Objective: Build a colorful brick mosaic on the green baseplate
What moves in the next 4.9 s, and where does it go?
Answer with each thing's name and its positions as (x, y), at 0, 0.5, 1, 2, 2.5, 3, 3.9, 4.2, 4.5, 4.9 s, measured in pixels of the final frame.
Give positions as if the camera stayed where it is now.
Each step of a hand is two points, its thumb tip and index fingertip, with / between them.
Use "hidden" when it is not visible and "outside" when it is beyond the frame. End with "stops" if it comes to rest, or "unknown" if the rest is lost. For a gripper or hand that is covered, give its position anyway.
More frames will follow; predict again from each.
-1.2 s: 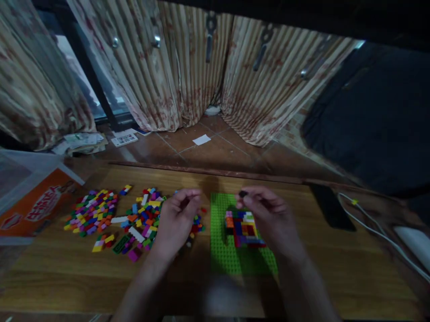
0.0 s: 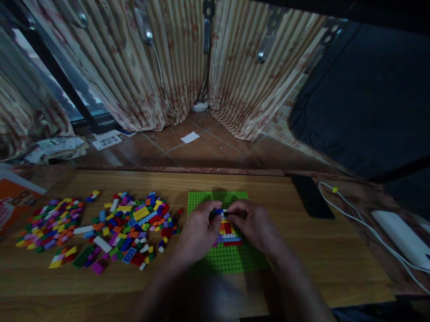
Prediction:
red brick: hidden hidden hidden hidden (165, 235) (172, 221) (233, 210) stops
left hand: (218, 215)/(224, 205) (221, 213)/(225, 204) (223, 212)/(227, 206) (85, 183)/(103, 181) (89, 189)/(102, 187) (126, 190)/(134, 188) (206, 213)/(205, 209) (207, 215)/(207, 211) stops
right hand: (230, 216)/(228, 215) (229, 216)/(228, 215) (230, 217)/(228, 215) (189, 221)/(189, 221) (170, 237)/(164, 236) (179, 223)/(173, 221) (231, 211)/(230, 212) stops

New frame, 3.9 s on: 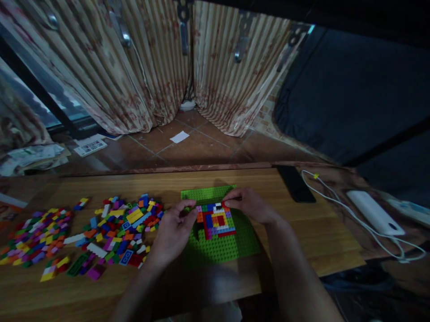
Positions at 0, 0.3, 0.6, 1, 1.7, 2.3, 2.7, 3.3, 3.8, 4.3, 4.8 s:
red brick: hidden hidden hidden hidden hidden hidden hidden hidden (140, 247) (208, 191) (214, 209)
left hand: (199, 209)/(198, 205) (200, 211)/(200, 207) (199, 212)/(201, 209) (199, 212)/(200, 208) (192, 211)/(199, 207) (134, 196)/(140, 193) (73, 198)/(80, 193) (69, 199)/(73, 196) (108, 195)/(111, 191) (167, 207)/(173, 203) (187, 214)/(192, 212)
right hand: (223, 204)/(222, 206) (222, 203)/(221, 205) (222, 205)/(221, 206) (222, 204)/(221, 207) (219, 209)/(217, 200) (214, 212)/(211, 208) (166, 233)/(165, 230) (131, 260)/(125, 254) (136, 236)/(138, 237) (204, 194)/(209, 188) (210, 217)/(211, 207)

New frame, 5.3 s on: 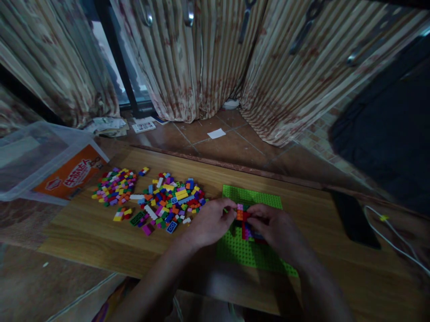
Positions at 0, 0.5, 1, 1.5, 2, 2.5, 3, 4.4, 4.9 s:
long yellow brick: hidden hidden hidden hidden hidden hidden (200, 196) (210, 195) (211, 200)
left hand: (236, 212)/(240, 213) (236, 214)/(241, 213) (236, 217)/(241, 214) (220, 194)/(224, 192) (171, 192)/(175, 189) (179, 201)/(183, 194) (198, 206)/(197, 198) (217, 194)/(215, 204) (218, 207)/(218, 216)
right hand: (248, 219)/(244, 219) (248, 216)/(243, 219) (249, 216)/(242, 220) (263, 199)/(261, 198) (254, 200)/(255, 198) (247, 201)/(247, 198) (225, 207)/(224, 193) (222, 204)/(220, 197) (219, 210)/(221, 205)

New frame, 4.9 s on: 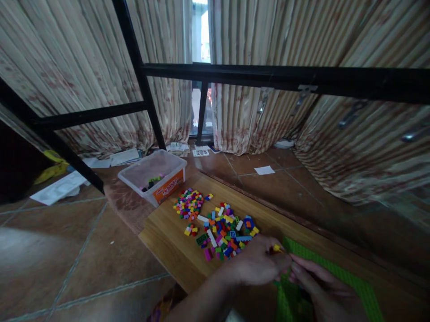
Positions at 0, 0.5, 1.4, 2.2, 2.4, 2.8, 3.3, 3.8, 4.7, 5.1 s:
long yellow brick: (277, 248) (270, 235) (260, 242) (272, 245) (262, 240) (254, 246) stops
small green brick: hidden (292, 255) (269, 253) (270, 252) (271, 252) hidden hidden hidden hidden hidden
left hand: (292, 262)/(290, 272) (288, 241)/(281, 248) (265, 247)/(264, 259) (287, 249)/(286, 254) (272, 247)/(275, 256) (254, 251)/(264, 258) (245, 223)/(251, 217) (248, 226)/(251, 221) (291, 250)/(288, 253) (289, 247)/(286, 256)
right hand: (292, 265)/(289, 259) (299, 253)/(290, 252) (273, 252)/(268, 253) (281, 252)/(275, 263) (276, 254)/(272, 256) (263, 260)/(257, 254) (268, 256)/(260, 249) (276, 257)/(269, 251) (289, 250)/(283, 244) (291, 249)/(286, 248)

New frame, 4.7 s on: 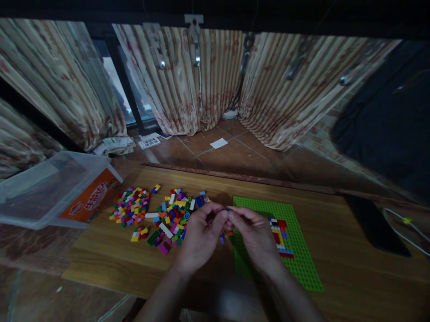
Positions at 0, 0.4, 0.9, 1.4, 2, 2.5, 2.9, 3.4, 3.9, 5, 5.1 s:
small blue brick: hidden (228, 217) (219, 220) (216, 218) hidden hidden hidden hidden hidden hidden hidden
blue brick: hidden hidden hidden hidden (197, 199) (230, 208) (265, 214) (257, 236) stops
left hand: (229, 213)/(229, 216) (228, 210)/(229, 219) (198, 208)/(198, 215) (196, 219)/(199, 218) (198, 202)/(202, 193) (232, 206)/(232, 202) (256, 213)/(254, 216) (254, 229)/(254, 232) (257, 234)/(254, 232) (255, 233)/(253, 223) (251, 224)/(248, 216)
right hand: (229, 213)/(226, 210) (229, 213)/(227, 212) (221, 222)/(217, 221) (220, 224)/(215, 220) (217, 229)/(209, 229) (246, 218)/(241, 205) (268, 221)/(264, 215) (264, 242)/(256, 239) (271, 236)/(268, 236) (267, 231)/(267, 235) (273, 222)/(272, 225)

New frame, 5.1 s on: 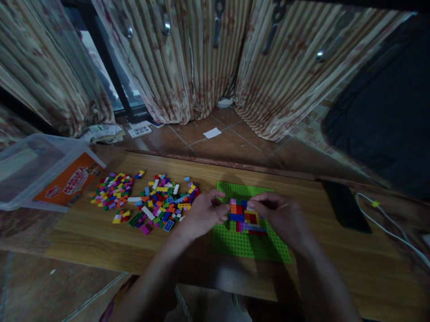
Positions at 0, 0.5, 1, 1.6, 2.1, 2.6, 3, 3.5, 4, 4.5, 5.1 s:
light blue brick: hidden hidden hidden hidden (222, 185) (268, 195) (259, 207) (249, 214) (246, 209) stops
left hand: (229, 206)/(227, 199) (164, 171)/(163, 170) (142, 168)/(144, 168) (148, 170)/(149, 169) (178, 176)/(175, 173) (230, 204)/(228, 197) (235, 208)/(233, 199) (235, 208)/(236, 199) stops
right hand: (248, 204)/(248, 206) (207, 215)/(203, 217) (167, 235)/(170, 227) (167, 225)/(170, 229) (227, 185)/(223, 188) (273, 189)/(266, 192) (262, 203)/(254, 203) (253, 209)/(244, 212) (252, 214)/(248, 210) (248, 212)/(246, 212) (248, 213)/(244, 216)

